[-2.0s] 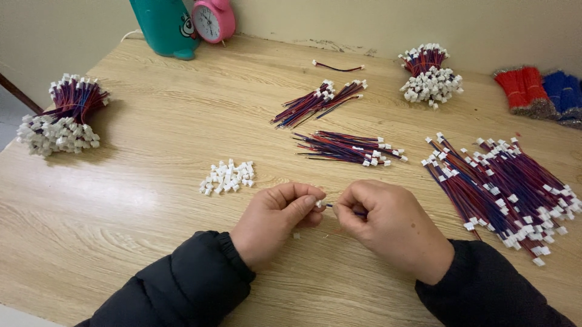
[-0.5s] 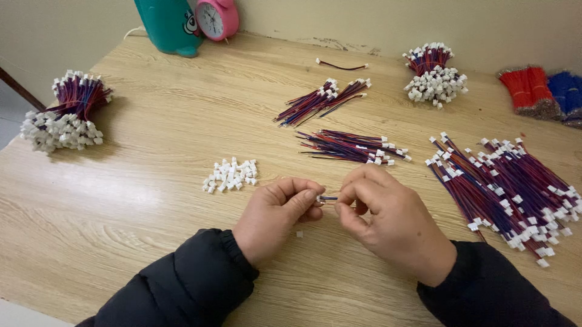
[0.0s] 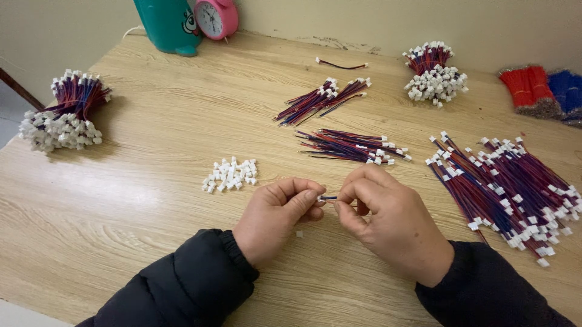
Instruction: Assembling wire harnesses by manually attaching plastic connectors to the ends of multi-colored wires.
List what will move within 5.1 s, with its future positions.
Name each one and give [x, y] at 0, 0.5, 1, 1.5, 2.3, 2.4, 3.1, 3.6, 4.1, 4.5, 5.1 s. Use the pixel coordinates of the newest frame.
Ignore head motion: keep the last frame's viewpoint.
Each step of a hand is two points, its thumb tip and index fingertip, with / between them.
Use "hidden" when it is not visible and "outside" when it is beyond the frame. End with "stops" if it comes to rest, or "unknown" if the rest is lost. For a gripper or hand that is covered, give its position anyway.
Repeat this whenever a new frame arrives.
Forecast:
multi-colored wire set with white plug: [350, 201] [347, 205] [350, 200] [357, 229] stops
small white plastic connector: [320, 198] [323, 201] [318, 196] [321, 221] stops
multi-colored wire set with white plug: hidden hidden hidden hidden hidden hidden [350, 171] [360, 153] [321, 206] [351, 179] [341, 198]
left hand: [317, 193]/[322, 192] [320, 197]/[325, 193] [317, 189]/[323, 190] [324, 206]/[330, 201] [327, 222]/[331, 200] [327, 221]/[330, 199] [331, 196]/[326, 162] [324, 194]/[324, 164] [331, 206]/[337, 202] [311, 188]/[310, 202] [323, 197]/[328, 198]
right hand: [342, 203]/[345, 207] [338, 203]/[340, 210] [354, 184]/[351, 179] [366, 175]/[369, 158] [368, 183]/[379, 174] [370, 183]/[378, 179] [372, 175]/[375, 177] [397, 158]/[396, 153] [345, 207]/[346, 202] [392, 175]/[390, 167] [341, 201]/[343, 209]

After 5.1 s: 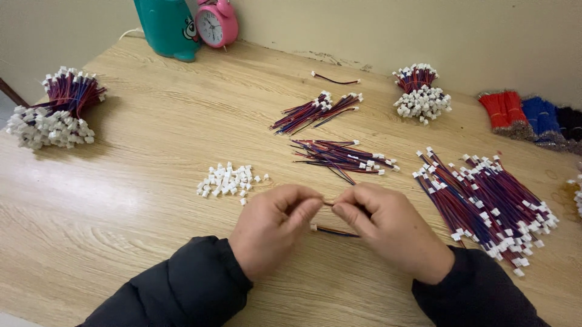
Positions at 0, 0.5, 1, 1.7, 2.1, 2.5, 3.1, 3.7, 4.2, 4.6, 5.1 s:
multi-colored wire set with white plug: [335, 205] [332, 205] [330, 205] [333, 207] [331, 209] [328, 210] [321, 221] [321, 218] stops
small white plastic connector: [292, 239] [292, 239] [292, 239] [292, 239] [298, 229] [305, 218] [301, 206] [303, 207] [306, 214] stops
left hand: [318, 203]/[323, 204] [316, 201]/[315, 209] [314, 205]/[315, 205] [313, 199]/[316, 196] [301, 243]/[295, 240] [303, 219]/[300, 222] [302, 212]/[303, 202] [303, 213]/[304, 206] [304, 219]/[304, 210] stops
right hand: [334, 208]/[336, 216] [335, 207]/[339, 218] [330, 211]/[326, 212] [335, 209]/[338, 219] [334, 210]/[338, 222] [330, 214]/[334, 225] [324, 223]/[328, 232] [326, 221]/[328, 229] [325, 221]/[329, 230] stops

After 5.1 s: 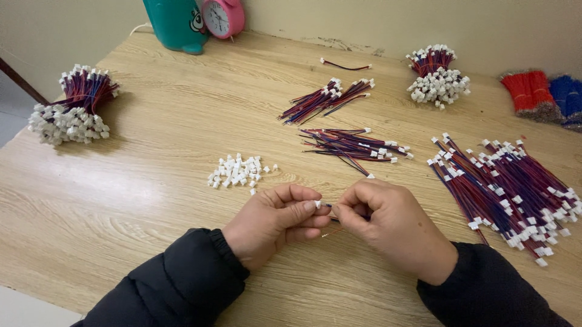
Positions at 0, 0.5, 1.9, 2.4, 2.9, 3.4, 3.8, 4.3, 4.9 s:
multi-colored wire set with white plug: [333, 206] [334, 207] [327, 202] [326, 201] [327, 203] [328, 203] [330, 207] [351, 214] [343, 228]
small white plastic connector: [317, 204] [317, 204] [314, 198] [315, 200] [315, 202] [318, 204] [320, 205] [319, 209] [313, 225]
right hand: [337, 210]/[343, 220] [338, 211]/[343, 221] [327, 217]/[323, 212] [330, 215]/[325, 214] [333, 205]/[340, 211] [331, 204]/[341, 209] [327, 205]/[335, 212] [381, 132]/[380, 130] [367, 129]/[369, 135]

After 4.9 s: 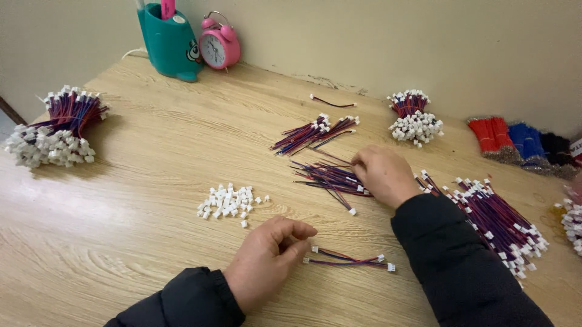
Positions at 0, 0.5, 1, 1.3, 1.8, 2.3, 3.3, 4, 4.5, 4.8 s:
multi-colored wire set with white plug: [335, 158] [342, 183] [323, 240] [326, 243] [323, 247] [322, 245] [322, 249] [338, 234] [344, 226] [342, 227]
left hand: [309, 244]/[314, 236] [303, 225]/[307, 203] [321, 243]/[329, 235] [319, 248]/[321, 251] [320, 247]/[327, 251] [323, 251]/[326, 247] [318, 246]/[317, 261] [311, 239]/[309, 255] [305, 235]/[304, 251] [304, 234]/[302, 247]
right hand: [354, 164]/[356, 169] [369, 194]/[366, 181] [326, 249]/[321, 236] [336, 247]/[329, 234] [330, 252]/[324, 242] [330, 249]/[322, 239] [328, 252]/[318, 248] [360, 228]/[357, 231] [380, 212]/[381, 221] [378, 214]/[380, 222]

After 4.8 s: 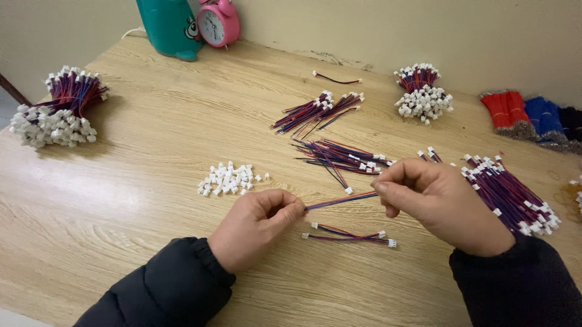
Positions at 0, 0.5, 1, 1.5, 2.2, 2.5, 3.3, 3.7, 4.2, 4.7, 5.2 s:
multi-colored wire set with white plug: [341, 201] [326, 219] [333, 206] [336, 210] [323, 205] [321, 204] [318, 202] [316, 209] [322, 204] stops
small white plastic connector: [266, 175] [266, 175] [266, 175] [266, 175] [266, 175] [266, 175] [266, 175] [266, 175] [266, 175] [287, 189] [310, 205]
left hand: [302, 208]/[300, 221] [322, 223]/[327, 230] [307, 210]/[307, 223] [308, 213]/[306, 226] [306, 207]/[308, 213] [306, 203]/[306, 214] [305, 202]/[303, 211] [304, 208]/[305, 214] [261, 180]/[262, 176] [276, 170]/[266, 184] [306, 196]/[305, 204]
right hand: [378, 187]/[379, 196] [330, 222]/[324, 221] [357, 204]/[352, 205] [336, 208]/[335, 197] [331, 208]/[338, 221] [327, 207]/[328, 220] [324, 204]/[324, 211] [320, 212]/[320, 219] [325, 207]/[328, 216] stops

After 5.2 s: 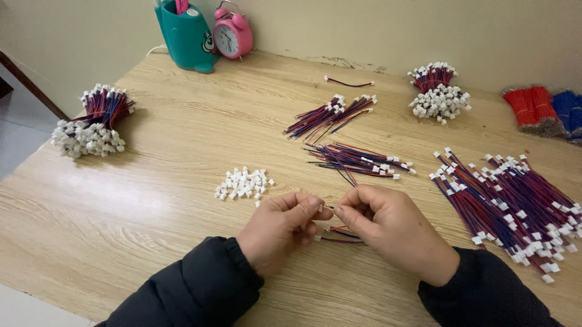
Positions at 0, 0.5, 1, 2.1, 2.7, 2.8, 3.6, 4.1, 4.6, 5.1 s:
left hand: [317, 200]/[317, 207] [326, 208]/[325, 213] [325, 209]/[325, 216] [318, 202]/[321, 207] [325, 209]/[325, 217] [325, 208]/[326, 217] [319, 204]/[321, 210] [318, 202]/[322, 209] [319, 204]/[322, 209] [322, 205]/[323, 211]
right hand: [338, 210]/[337, 219] [338, 211]/[338, 221] [336, 213]/[340, 222] [338, 213]/[343, 224] [338, 213]/[341, 223] [336, 213]/[341, 225] [337, 215]/[341, 227] [339, 214]/[342, 225] [338, 215]/[344, 228] [337, 217]/[343, 230]

